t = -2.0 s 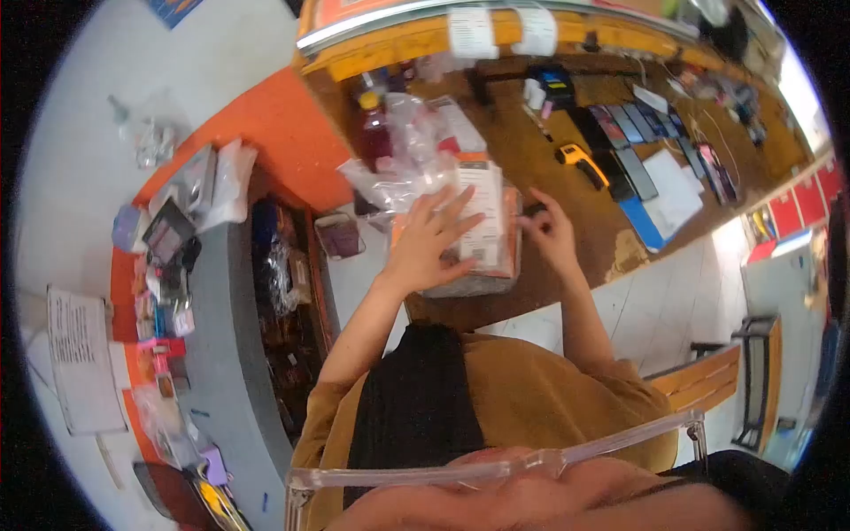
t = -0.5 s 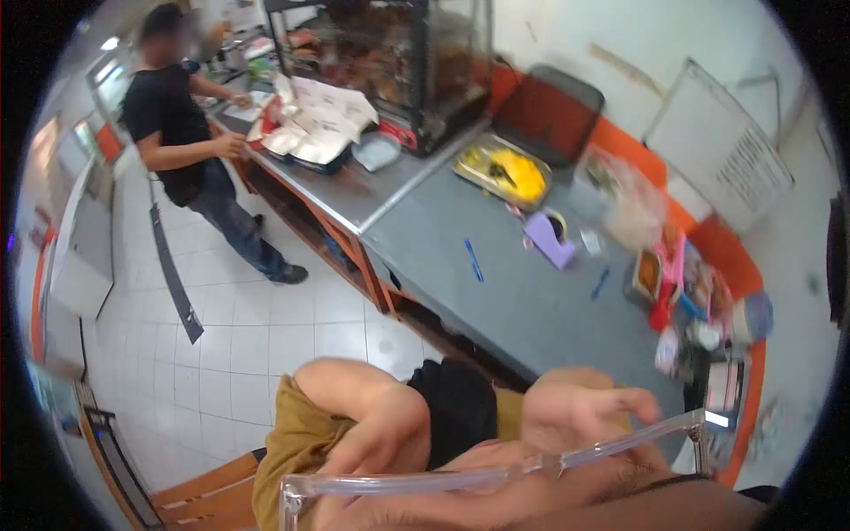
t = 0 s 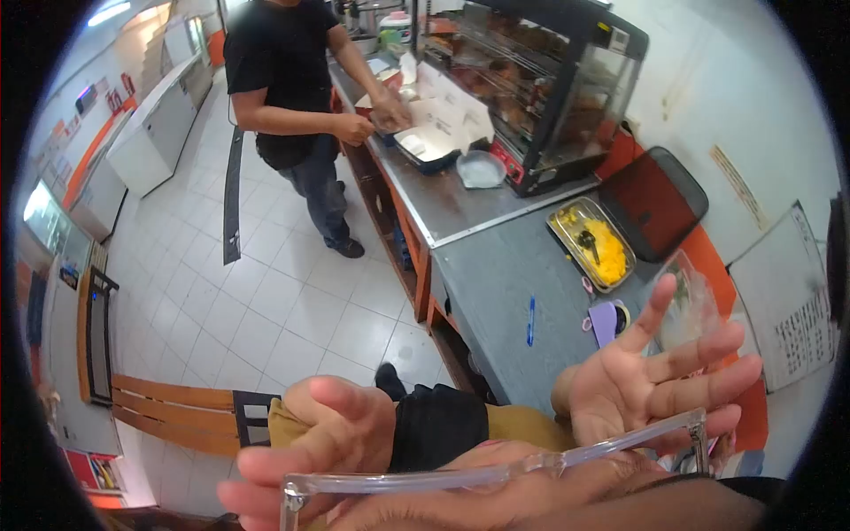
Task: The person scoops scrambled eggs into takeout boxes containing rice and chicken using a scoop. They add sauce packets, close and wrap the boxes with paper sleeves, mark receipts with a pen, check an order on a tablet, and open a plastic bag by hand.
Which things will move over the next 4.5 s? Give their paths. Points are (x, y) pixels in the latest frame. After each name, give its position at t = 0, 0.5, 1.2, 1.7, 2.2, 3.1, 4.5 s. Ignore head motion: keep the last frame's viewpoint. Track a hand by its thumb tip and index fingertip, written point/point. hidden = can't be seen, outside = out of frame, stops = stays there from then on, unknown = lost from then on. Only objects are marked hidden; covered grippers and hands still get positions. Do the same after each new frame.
printed paper receipt: hidden hidden outside outside outside (360, 91) (366, 113)
takeout box with rice and chicken: hidden (393, 122) (393, 122) (393, 122) (393, 122) (393, 122) (386, 146)
takeout box with rice and chicken: (425, 146) (425, 146) (425, 146) (425, 146) (425, 146) (421, 140) (438, 175)
left hand: (310, 377)/(230, 442) (208, 156)/(158, 145) (343, 139)/(355, 139) (379, 126)/(384, 125) (353, 109)/(357, 108) (369, 102)/(373, 107) (373, 124)/(368, 130)
right hand: (668, 481)/(750, 414) (410, 204)/(452, 87) (431, 189)/(444, 184) (405, 118)/(409, 113) outside (401, 140)/(409, 138) (438, 192)/(448, 197)

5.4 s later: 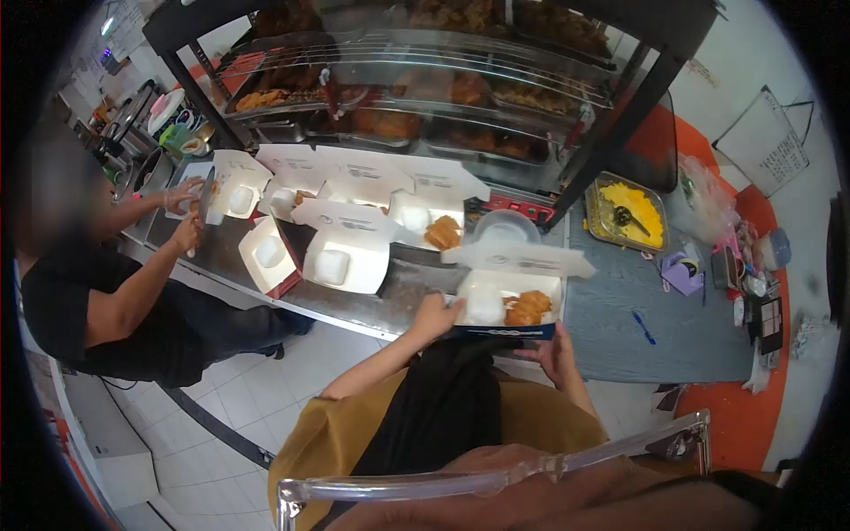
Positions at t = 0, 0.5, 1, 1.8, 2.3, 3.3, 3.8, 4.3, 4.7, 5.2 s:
printed paper receipt: (449, 301) (464, 291) (358, 334) (358, 347) (386, 333) (345, 321) (300, 327) (348, 255) (382, 248) (469, 330)
takeout box with rice and chicken: (510, 304) (605, 312) (659, 321) stops
takeout box with rice and chicken: (345, 262) (345, 262) (345, 262) (345, 262) (345, 262) (345, 262) (373, 268) (514, 305) (543, 315) (542, 315)
takeout box with rice and chicken: (428, 222) (428, 222) (429, 226) (462, 287) (539, 316) (613, 315) stops
takeout box with rice and chicken: (359, 202) (359, 202) (359, 202) (359, 202) (359, 202) (359, 202) (359, 202) (359, 202) (359, 221) (441, 291)
left hand: (465, 299)/(446, 310) (466, 297)/(474, 305) (363, 332)/(375, 329) (364, 347)/(377, 341) (348, 300)/(381, 279) (315, 280)/(360, 256) (275, 291)/(312, 266) (369, 264)/(367, 253) (390, 261)/(380, 241) (477, 336)/(475, 321)
right hand: (558, 321)/(540, 311) (619, 328)/(633, 324) (450, 229)/(462, 237) (490, 312)/(508, 292) (577, 326)/(579, 323) (560, 264)/(561, 260) (404, 275)/(405, 252) (561, 314)/(567, 292) (587, 323)/(594, 305) (586, 316)/(595, 302)

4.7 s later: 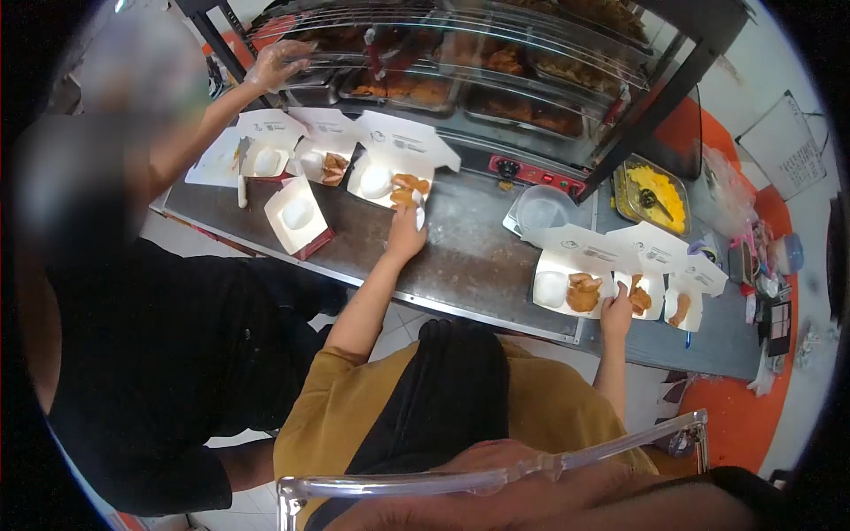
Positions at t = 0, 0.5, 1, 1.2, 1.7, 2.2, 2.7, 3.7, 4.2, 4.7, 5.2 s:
printed paper receipt: (418, 210) (500, 294) (500, 324) (507, 365) (538, 448) (628, 399) (670, 339) (652, 291) (615, 284) (606, 281) (606, 285)
takeout box with rice and chicken: (392, 185) (475, 257) (487, 262) stops
black scoop: (649, 200) (649, 200) (649, 200) (649, 200) (649, 200) (649, 200) (649, 200) (649, 200) (645, 198) (651, 178) (639, 183)
left hand: (424, 225)/(415, 204) (508, 303)/(507, 288) (497, 309)/(513, 293) (491, 354)/(501, 326) (525, 453)/(535, 430) (614, 386)/(617, 362) (663, 314)/(662, 296) (660, 295)/(659, 288) (620, 290)/(625, 281) (612, 285)/(616, 279) (612, 290)/(616, 284)
right hand: (613, 298)/(621, 282) (612, 292)/(622, 279) (536, 343)/(525, 322) (542, 385)/(532, 381) (561, 449)/(556, 443) (640, 407)/(635, 407) (680, 348)/(673, 351) (673, 318)/(664, 320) (654, 204)/(654, 199) (649, 193)/(648, 194) (639, 199)/(638, 200)

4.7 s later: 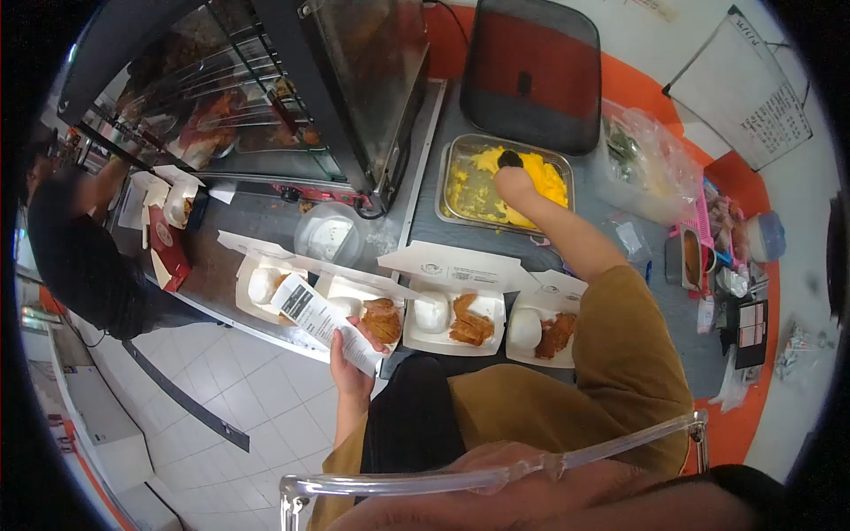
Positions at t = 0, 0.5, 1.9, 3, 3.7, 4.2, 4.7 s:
printed paper receipt: (327, 324) (328, 328) (416, 346) (330, 354) (320, 345) (316, 359) (319, 364)
black scoop: (510, 161) (487, 171) (580, 329) (517, 187) (510, 204) (509, 201) (492, 211)
left hand: (334, 330)/(355, 319) (335, 335)/(355, 325) (381, 345)/(447, 339) (304, 368)/(357, 340) (301, 355)/(342, 330) (296, 369)/(335, 343) (298, 374)/(336, 347)
right hand: (504, 181)/(506, 183) (487, 192)/(489, 193) (581, 349)/(581, 345) (526, 205)/(528, 204) (519, 221)/(523, 220) (518, 219)/(519, 216) (503, 233)/(509, 219)

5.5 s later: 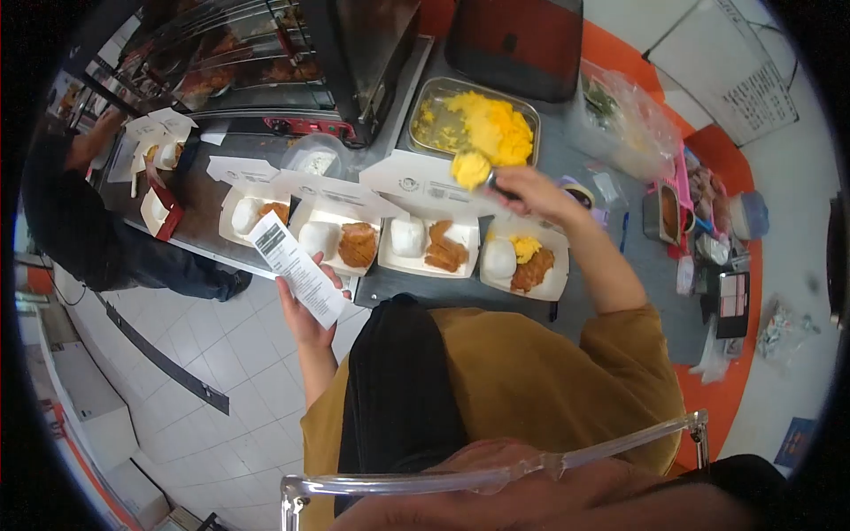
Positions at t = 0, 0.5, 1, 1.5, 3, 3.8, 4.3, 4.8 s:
printed paper receipt: (297, 269) (301, 276) (298, 254) (299, 252) (294, 269) (289, 278) (267, 302) (259, 334)
black scoop: (475, 173) (478, 207) (502, 124) (497, 124) (429, 115) (446, 120) (376, 196) (354, 236)
left hand: (276, 278)/(318, 254) (280, 282)/(323, 260) (278, 262)/(318, 240) (278, 258)/(317, 239) (271, 277)/(312, 256) (267, 288)/(307, 264) (248, 312)/(282, 282) (243, 347)/(272, 314)
right hand: (498, 180)/(489, 193) (488, 233)/(489, 232) (500, 142)/(503, 143) (503, 141)/(506, 141) (439, 122)/(440, 124) (446, 116)/(450, 132) (400, 201)/(395, 212) (374, 247)/(377, 245)

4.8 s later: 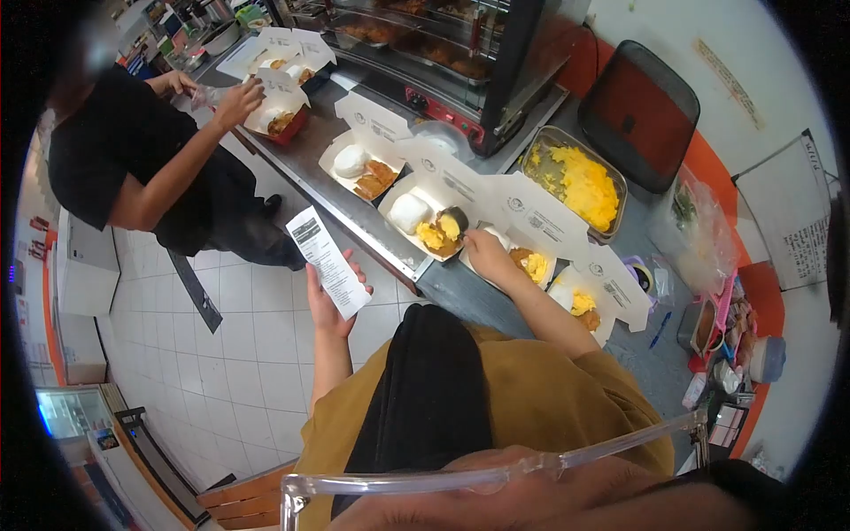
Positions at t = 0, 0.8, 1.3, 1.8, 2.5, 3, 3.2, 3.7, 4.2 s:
printed paper receipt: (328, 262) (341, 244) (350, 224) (360, 220) (361, 221) (357, 220) (356, 225) (353, 228) (350, 232)
black scoop: (453, 223) (450, 221) (598, 164) (580, 178) (560, 172) (548, 160) (547, 176) (550, 159) (533, 162)
left hand: (305, 265)/(350, 250) (320, 245)/(362, 234) (328, 223)/(369, 217) (342, 217)/(377, 215) (343, 218)/(378, 216) (338, 217)/(374, 215) (337, 222)/(373, 219) (334, 226)/(370, 222) (331, 230)/(367, 225)
right hand: (466, 240)/(467, 241) (464, 237)/(467, 240) (600, 178)/(600, 181) (577, 186)/(576, 189) (567, 189)/(567, 189) (553, 177)/(552, 179) (552, 192)/(551, 194) (549, 175)/(550, 176) (526, 183)/(542, 184)

